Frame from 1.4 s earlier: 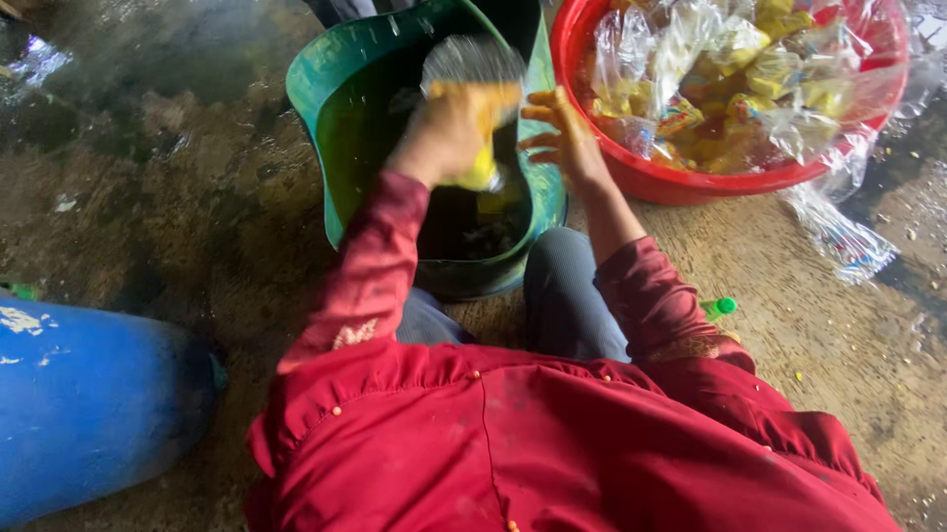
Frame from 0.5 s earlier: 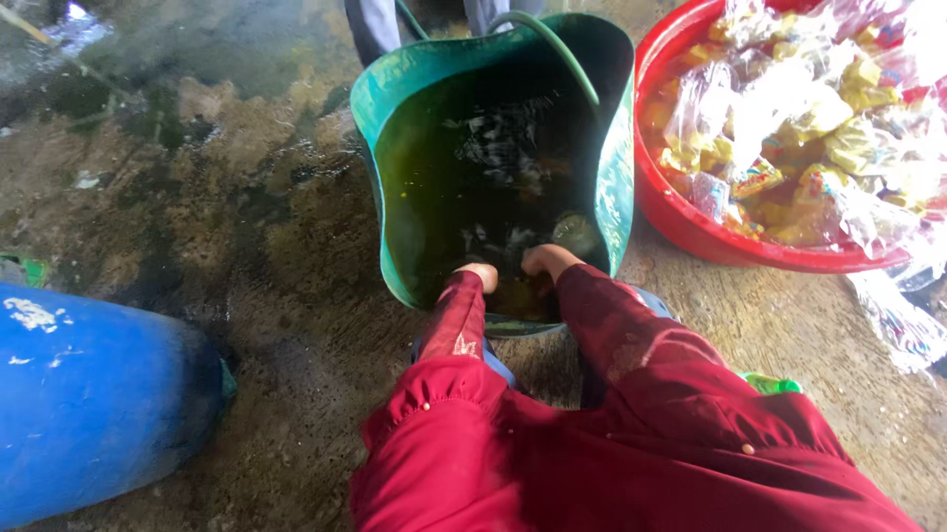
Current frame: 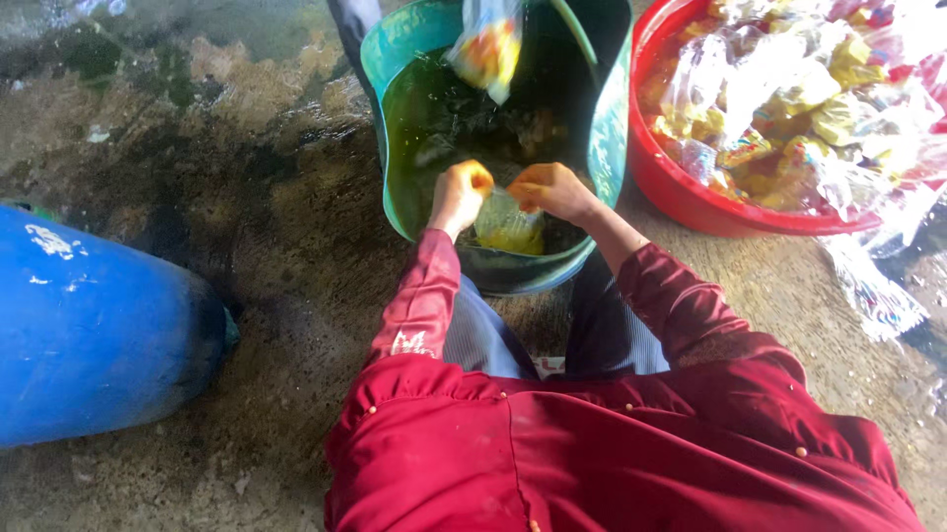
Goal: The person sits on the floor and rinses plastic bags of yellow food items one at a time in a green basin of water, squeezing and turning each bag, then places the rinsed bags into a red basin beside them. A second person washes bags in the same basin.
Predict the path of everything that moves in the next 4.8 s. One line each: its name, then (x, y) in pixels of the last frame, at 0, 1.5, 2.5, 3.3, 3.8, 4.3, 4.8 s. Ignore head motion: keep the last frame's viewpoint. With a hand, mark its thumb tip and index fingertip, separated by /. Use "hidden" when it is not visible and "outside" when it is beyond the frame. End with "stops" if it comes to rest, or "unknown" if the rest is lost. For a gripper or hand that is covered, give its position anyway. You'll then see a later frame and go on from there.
clear plastic bag of yellow food: (507, 222) (552, 215) (552, 203) (524, 218) (528, 209) (531, 214) (519, 211)
left hand: (486, 183)/(491, 176) (579, 171)/(573, 165) (545, 128)/(542, 126) (527, 177)/(521, 178) (517, 181)/(517, 169) (522, 175)/(520, 160) (498, 169)/(505, 158)
right hand: (512, 195)/(513, 189) (626, 150)/(630, 182) (581, 161)/(568, 139) (509, 188)/(515, 188) (523, 181)/(520, 167) (518, 181)/(531, 189) (515, 182)/(514, 177)

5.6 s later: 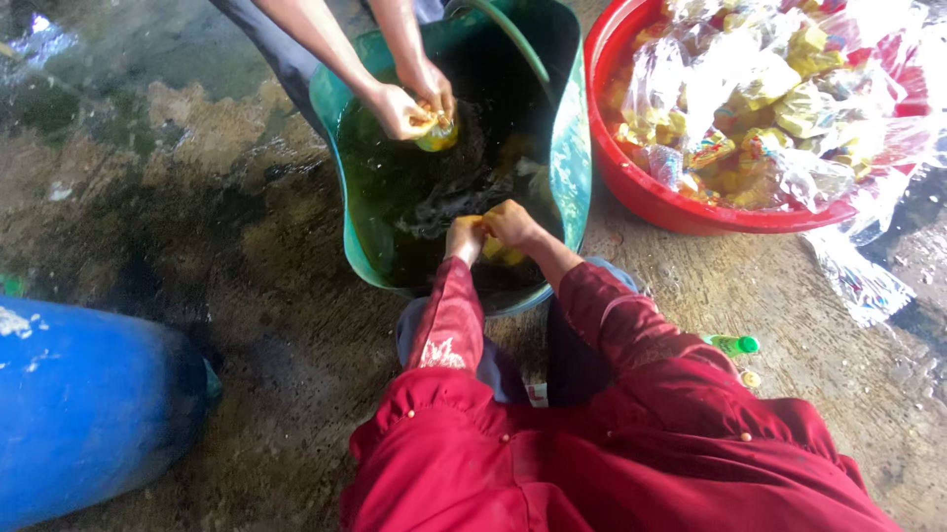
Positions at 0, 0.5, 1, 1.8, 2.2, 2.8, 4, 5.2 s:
clear plastic bag of yellow food: (502, 248) (505, 251) (471, 268) stops
clear plastic bag of yellow food: hidden hidden (789, 177) (743, 171) (774, 170) (842, 177) (682, 249) (785, 260)
left hand: (490, 217)/(494, 218) (477, 232)/(476, 216) (472, 259)/(469, 252) (468, 287)/(464, 278) (491, 274)/(487, 265) (631, 237)/(635, 228) (631, 221)/(670, 204) (698, 226)/(683, 206)
right hand: (474, 223)/(475, 225) (625, 175)/(611, 189) (829, 168)/(831, 157) (713, 197)/(730, 178) (801, 174)/(837, 157) (865, 125)/(853, 130) (818, 269)/(798, 251) (852, 259)/(804, 222)

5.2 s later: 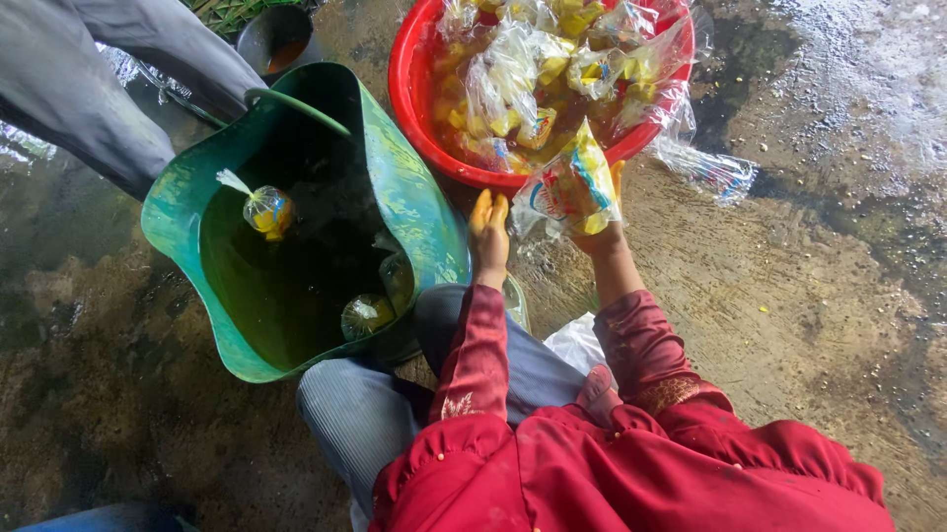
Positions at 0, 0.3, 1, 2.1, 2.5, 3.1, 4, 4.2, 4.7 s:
clear plastic bag of yellow food: (574, 185) (585, 181) (513, 178) (452, 188) (306, 218) (360, 285) (385, 292) (367, 288) (328, 262)
left hand: (498, 188)/(488, 175) (510, 207)/(491, 190) (472, 185)/(505, 160) (401, 200)/(418, 168) (252, 222)/(257, 216) (318, 280)/(321, 269) (342, 274)/(348, 267) (330, 263)/(333, 247) (283, 234)/(233, 199)
right hand: (621, 160)/(574, 148) (636, 151)/(590, 137) (572, 139)/(556, 126) (543, 136)/(549, 147) (296, 169)/(281, 157) (381, 255)/(363, 253) (365, 270)/(366, 268) (359, 255)/(349, 249) (296, 239)/(285, 221)

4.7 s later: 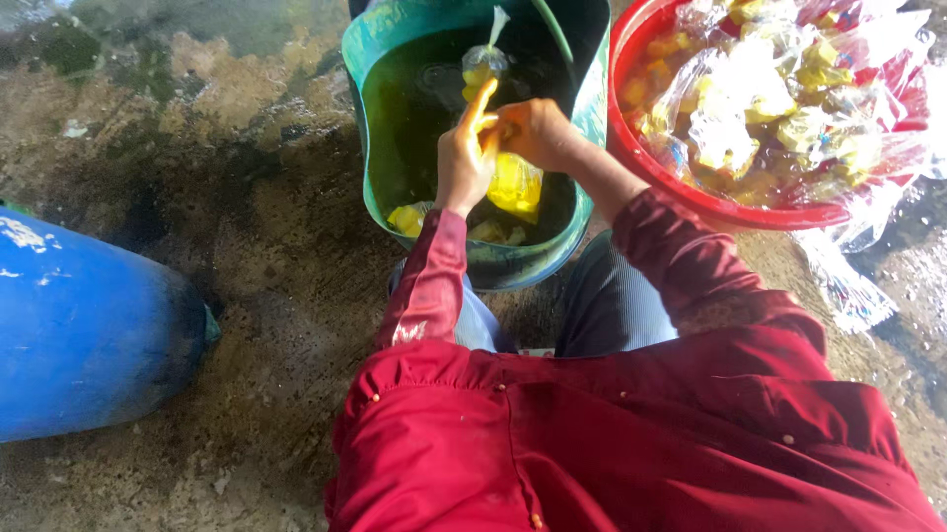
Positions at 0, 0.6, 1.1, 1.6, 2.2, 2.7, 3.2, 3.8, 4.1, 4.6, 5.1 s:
clear plastic bag of yellow food: (512, 180) (520, 218) (521, 213) (681, 247) (518, 203) (506, 207) (508, 216) (508, 212) (511, 224) (501, 213) (503, 213)
left hand: (500, 134)/(487, 79) (522, 176)/(527, 173) (541, 178)/(535, 170) (623, 179)/(626, 176) (513, 133)/(508, 131) (500, 148)/(491, 134) (500, 174)/(498, 174) (497, 171)/(505, 159) (493, 174)/(494, 162) (479, 171)/(484, 155) (478, 172)/(479, 161)
right hand: (494, 145)/(494, 123) (516, 157)/(500, 132) (598, 146)/(608, 178) (566, 217)/(562, 214) (553, 171)/(536, 150) (504, 174)/(505, 171) (489, 186)/(486, 184) (495, 178)/(491, 175) (496, 179)/(504, 183) stops

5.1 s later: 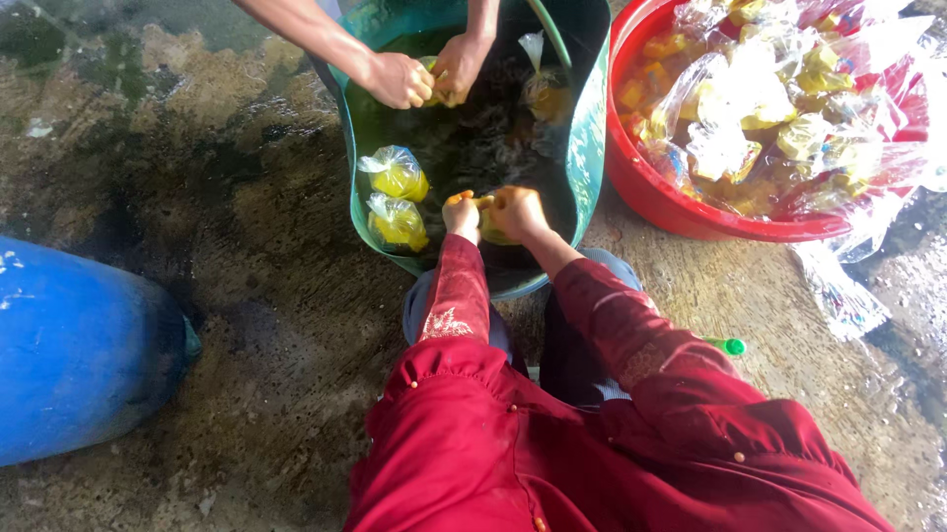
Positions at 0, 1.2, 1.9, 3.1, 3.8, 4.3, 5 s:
clear plastic bag of yellow food: (497, 225) (513, 236) (514, 239) (508, 217) stops
clear plastic bag of yellow food: hidden hidden hidden (698, 177) (731, 200) (781, 192) (766, 214)
left hand: (472, 184)/(473, 173) (501, 213)/(508, 208) (508, 224)/(515, 212) (531, 257)/(529, 240) (535, 256)/(531, 238) (548, 248)/(548, 233) (728, 217)/(767, 217)
right hand: (488, 199)/(494, 197) (495, 193)/(497, 210) (520, 207)/(522, 220) (688, 192)/(707, 189) (780, 212)/(810, 192) (811, 155)/(806, 155) outside

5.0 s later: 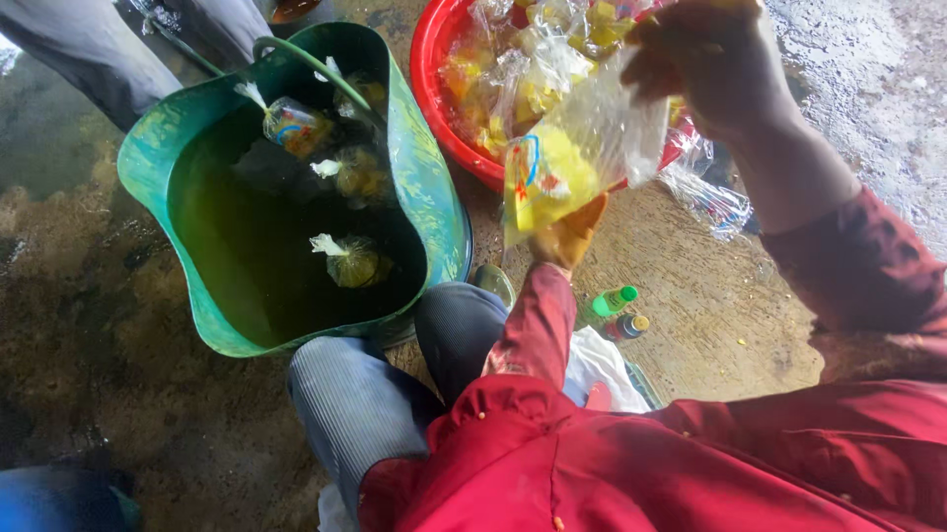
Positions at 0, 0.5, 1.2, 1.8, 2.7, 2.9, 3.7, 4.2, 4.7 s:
clear plastic bag of yellow food: (562, 170) (521, 221) (508, 205) (585, 212) (562, 165) (388, 204) (363, 290) (356, 286) (308, 262)
left hand: (549, 178)/(581, 166) (485, 202)/(519, 190) (455, 175)/(493, 169) (560, 171)/(562, 166) (406, 147)/(406, 148) (336, 126)/(346, 90) (344, 308)/(347, 308) (322, 276)/(324, 278) (257, 236)/(255, 234)
right hand: (651, 31)/(637, 40) (666, 151)/(654, 152) (601, 192)/(601, 196) (625, 196)/(595, 178) (618, 149)/(559, 133) (474, 116)/(424, 128) (380, 279)/(377, 280) (372, 281)/(359, 265) (303, 231)/(303, 219)

